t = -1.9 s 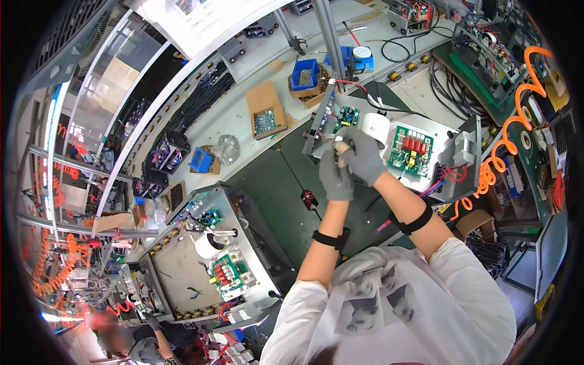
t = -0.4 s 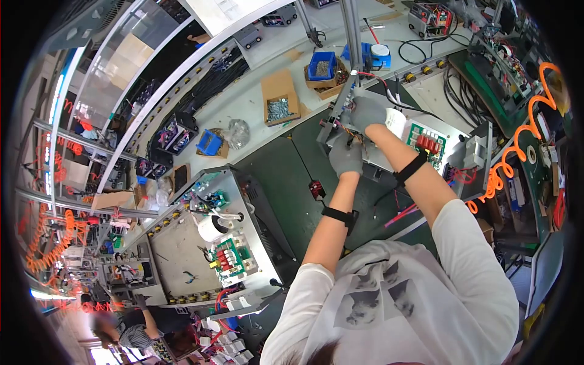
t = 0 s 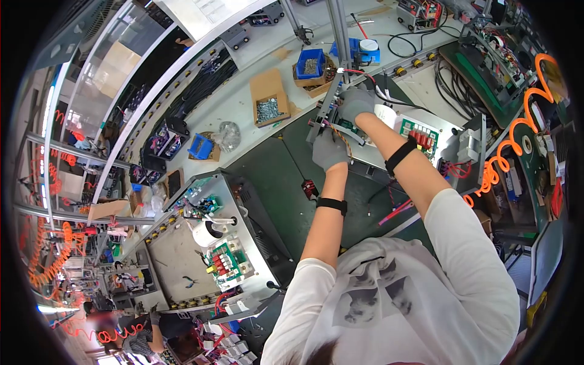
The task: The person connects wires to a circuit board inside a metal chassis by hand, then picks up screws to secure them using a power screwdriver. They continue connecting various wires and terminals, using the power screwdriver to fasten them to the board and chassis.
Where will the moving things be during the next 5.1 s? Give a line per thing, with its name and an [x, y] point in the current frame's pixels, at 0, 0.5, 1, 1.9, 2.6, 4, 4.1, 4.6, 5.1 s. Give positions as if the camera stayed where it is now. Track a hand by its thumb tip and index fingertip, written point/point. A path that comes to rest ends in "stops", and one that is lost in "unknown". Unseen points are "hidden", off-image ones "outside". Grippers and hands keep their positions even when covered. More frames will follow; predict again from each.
thin orange and red wire harness: [343, 141] [341, 141] [335, 136] [333, 132] [337, 135] [339, 136] stops

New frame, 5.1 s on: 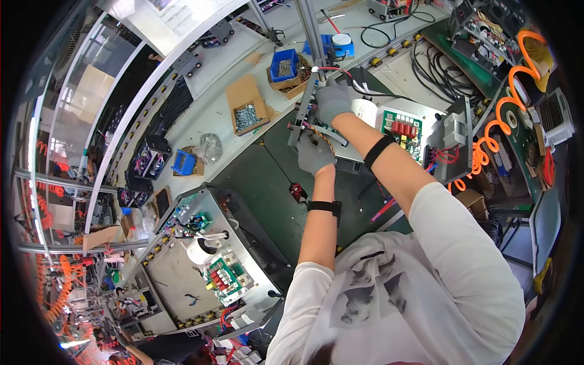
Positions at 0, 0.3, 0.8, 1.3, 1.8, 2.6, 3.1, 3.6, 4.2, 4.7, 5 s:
left hand: [315, 135]/[310, 132] [317, 137]/[310, 133] [317, 136]/[309, 133] [318, 139]/[307, 135] [316, 142]/[289, 133] [316, 144]/[289, 131] [304, 142]/[290, 132] [310, 144]/[293, 133] [312, 143]/[288, 132] [311, 126]/[286, 117] [328, 143]/[324, 144]
right hand: [319, 109]/[323, 100] [318, 110]/[323, 101] [315, 113]/[321, 104] [316, 111]/[324, 98] [315, 115]/[319, 100] [316, 112]/[319, 97] [318, 116]/[320, 98] [313, 115]/[320, 102] [316, 113]/[318, 103] [359, 150]/[354, 131] [356, 162]/[351, 149]

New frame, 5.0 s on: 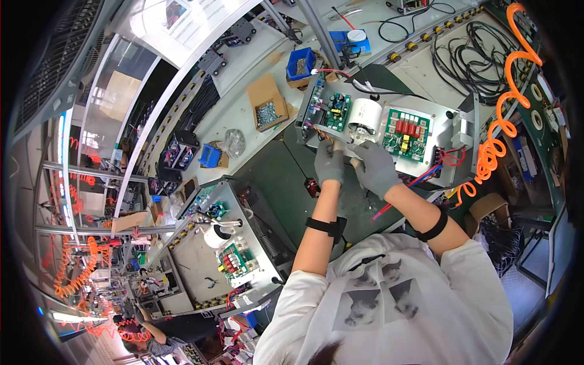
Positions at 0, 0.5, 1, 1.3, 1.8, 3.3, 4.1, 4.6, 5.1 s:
thin orange and red wire harness: [325, 137] [321, 145] [338, 140] [333, 143] [324, 146] [324, 146] hidden hidden hidden
gray ribbon cable: [339, 140] [329, 134] [324, 138] [321, 140] [317, 144] stops
black sleeved cable: [372, 185] [372, 185] [372, 185] [372, 185] [389, 171] [333, 198] [344, 140] hidden hidden
left hand: [333, 142]/[330, 142] [336, 173]/[331, 164] [337, 147]/[333, 128] [324, 159]/[324, 140] [366, 185]/[366, 175] [317, 217]/[303, 206] [323, 166]/[321, 155] [331, 149]/[323, 136] [329, 148]/[322, 135]
right hand: [356, 162]/[351, 149] [333, 164]/[334, 160] [357, 129]/[354, 120] [353, 138]/[350, 129] [407, 196]/[405, 193] [332, 206]/[314, 198] [335, 131]/[327, 128] [332, 108]/[330, 106] [328, 109]/[332, 104]

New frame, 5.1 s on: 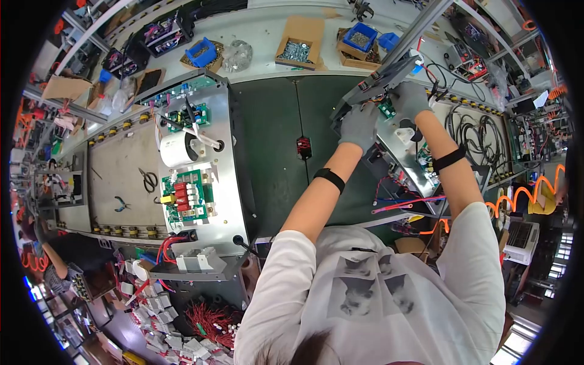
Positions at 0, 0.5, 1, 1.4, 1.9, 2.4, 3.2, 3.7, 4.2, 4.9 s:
thin orange and red wire harness: hidden hidden hidden hidden hidden [371, 119] [381, 123] [384, 117] [379, 102] [366, 96]
left hand: [372, 126]/[373, 110] [372, 124]/[372, 110] [373, 124]/[373, 110] [373, 126]/[373, 111] [372, 125]/[372, 110] [382, 154]/[384, 148] [383, 152]/[375, 135] [375, 130]/[367, 114] [379, 106]/[373, 95] [382, 94]/[372, 72]
right hand: [393, 95]/[395, 93] [393, 94]/[395, 93] [390, 92]/[396, 94] [394, 89]/[400, 91] [388, 91]/[395, 93] [397, 129]/[393, 118] [385, 127]/[380, 137] [390, 136]/[391, 126] [394, 108]/[392, 106] [386, 92]/[385, 95]

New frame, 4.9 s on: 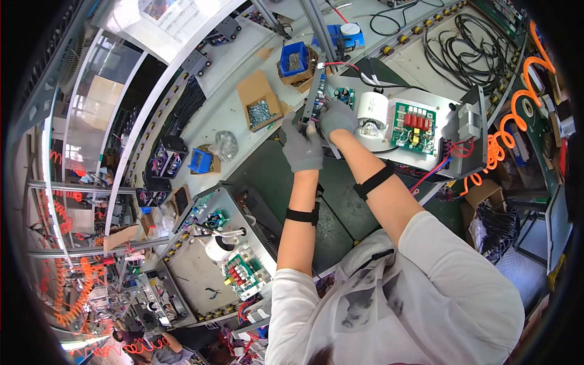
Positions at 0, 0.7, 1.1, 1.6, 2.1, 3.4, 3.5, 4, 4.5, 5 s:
left hand: [311, 124]/[291, 114] [311, 124]/[290, 113] [311, 125]/[291, 115] [314, 124]/[292, 114] [320, 125]/[311, 122] [311, 121]/[296, 108] [312, 121]/[294, 107] [313, 122]/[293, 106] [314, 123]/[293, 107] [314, 124]/[292, 111]
right hand: [325, 108]/[329, 108] [326, 108]/[334, 108] [326, 107]/[334, 108] [324, 107]/[332, 109] [332, 118]/[332, 115] [328, 113]/[328, 112] stops

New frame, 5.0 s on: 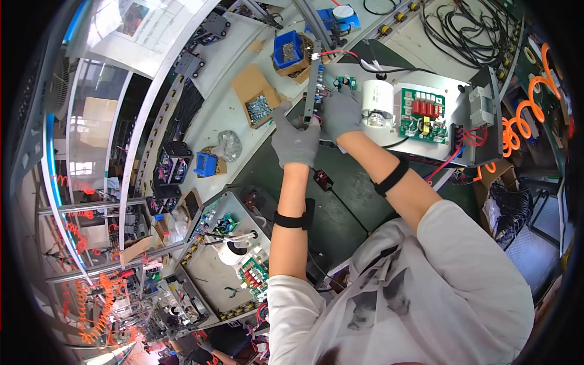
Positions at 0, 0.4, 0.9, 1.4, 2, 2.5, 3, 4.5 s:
gray ribbon cable: [333, 140] [333, 140] [333, 140] [333, 140] hidden hidden [319, 130] [327, 136]
left hand: [315, 121]/[289, 109] [315, 121]/[291, 108] [314, 121]/[286, 110] [315, 120]/[292, 109] [338, 136]/[334, 114] [332, 144]/[331, 119] [341, 151]/[332, 124] [371, 182]/[378, 182]
right hand: [325, 107]/[329, 107] [327, 107]/[331, 106] [322, 106]/[325, 102] [326, 104]/[330, 94] [385, 140]/[377, 122] [371, 138]/[372, 126] [386, 155]/[384, 148] [463, 175]/[467, 169]

